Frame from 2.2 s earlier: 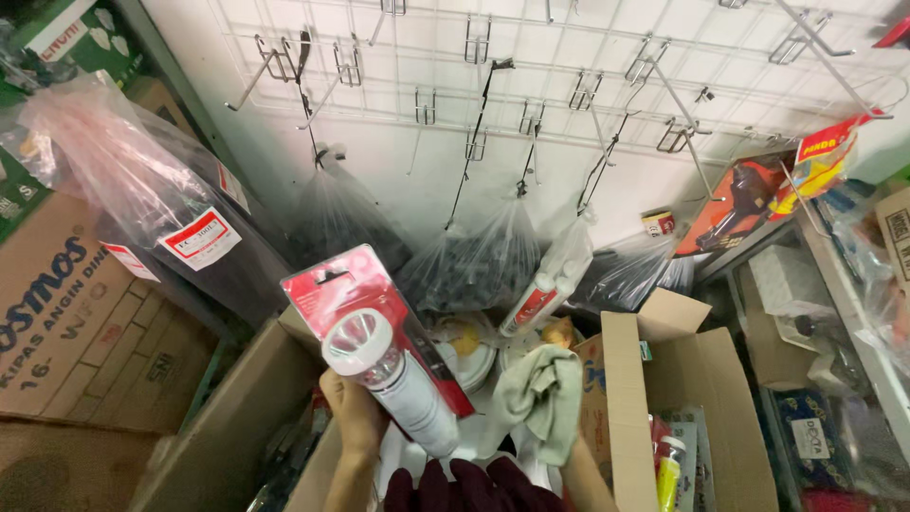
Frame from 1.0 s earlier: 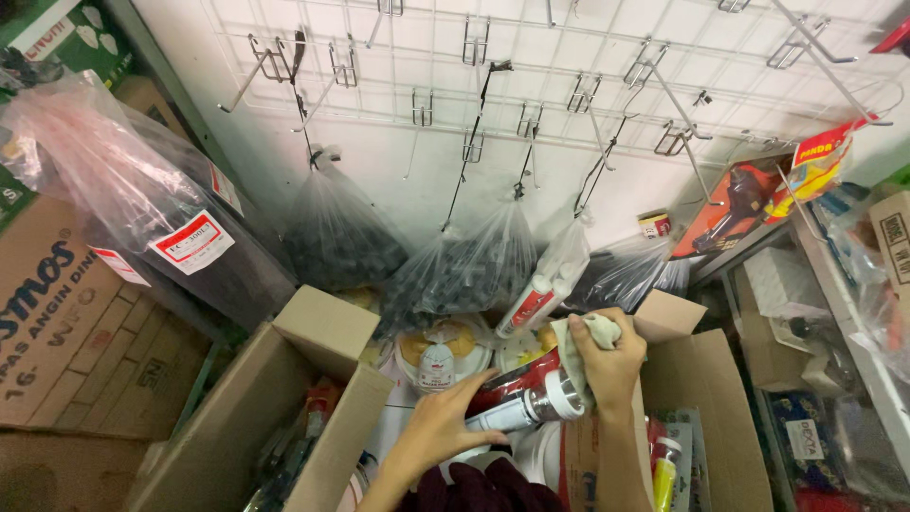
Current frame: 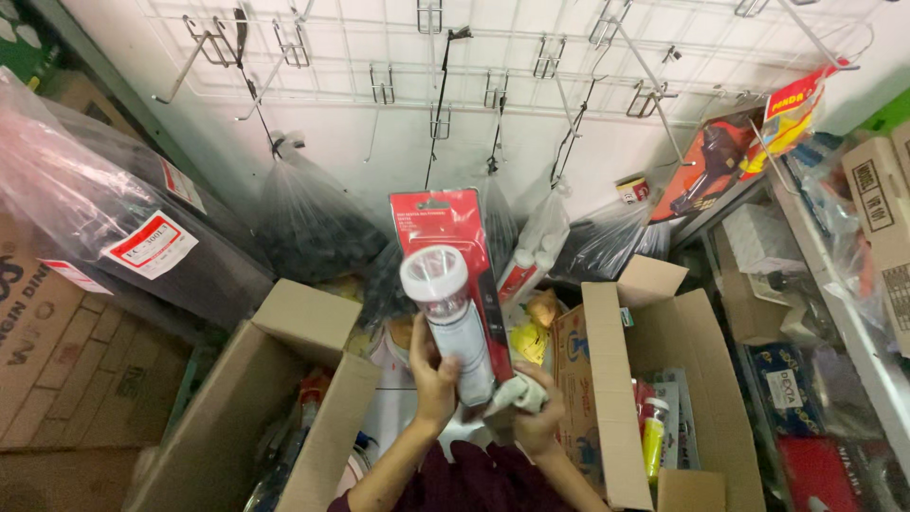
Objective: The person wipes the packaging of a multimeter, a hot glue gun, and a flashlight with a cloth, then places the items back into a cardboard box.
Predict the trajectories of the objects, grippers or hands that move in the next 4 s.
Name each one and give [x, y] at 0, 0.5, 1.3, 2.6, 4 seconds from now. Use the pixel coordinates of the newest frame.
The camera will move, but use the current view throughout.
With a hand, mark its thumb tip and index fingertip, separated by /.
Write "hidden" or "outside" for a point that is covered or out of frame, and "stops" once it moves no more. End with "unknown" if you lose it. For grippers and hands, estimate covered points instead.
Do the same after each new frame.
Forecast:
white flashlight in red blister pack: [449, 302] [471, 308] [486, 309] [515, 319] [490, 341]
pale green cloth: [515, 395] [523, 354] [489, 374] [523, 379] [505, 339]
left hand: [455, 361]/[430, 312] [476, 347]/[462, 315] [469, 352]/[482, 332] [506, 374]/[467, 323] [465, 361]/[470, 352]
right hand: [502, 388]/[523, 358] [509, 379]/[511, 356] [476, 381]/[500, 326] [556, 345]/[559, 316] [494, 359]/[506, 329]

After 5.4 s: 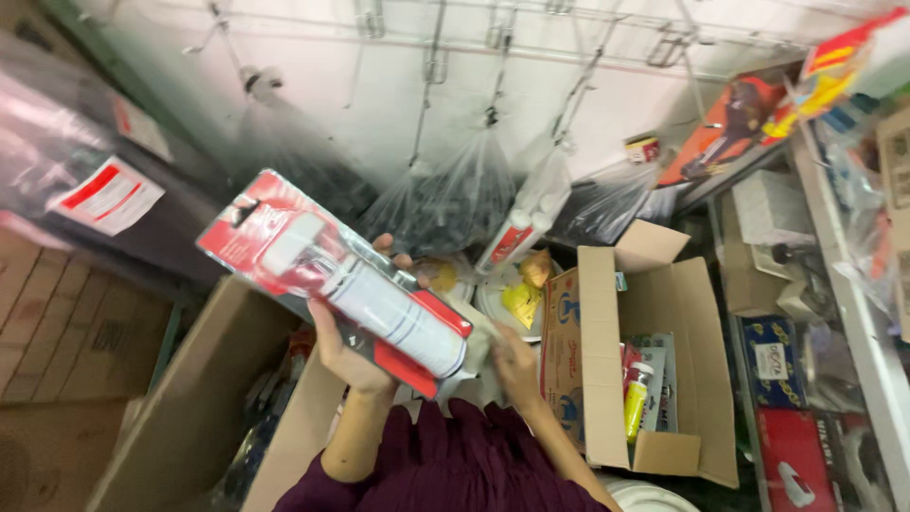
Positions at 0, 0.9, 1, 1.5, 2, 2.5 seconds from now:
white flashlight in red blister pack: [344, 287] outside outside outside outside outside
pale green cloth: [476, 341] [898, 191] outside outside outside outside
left hand: [316, 306]/[364, 252] outside outside outside outside outside
right hand: [496, 346]/[498, 327] outside outside outside outside outside

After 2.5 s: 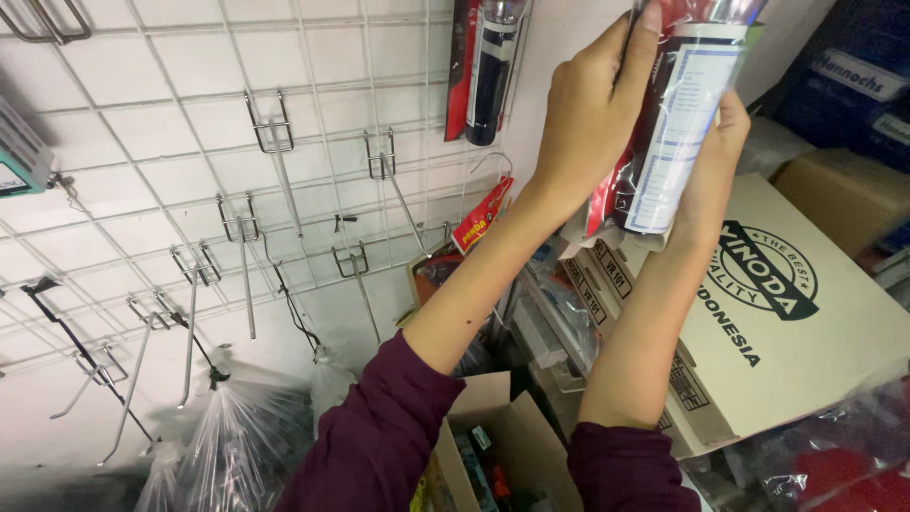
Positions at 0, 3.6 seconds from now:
pale green cloth: [590, 232] [652, 244]
right hand: [696, 84]/[683, 77] [722, 50]/[697, 59]

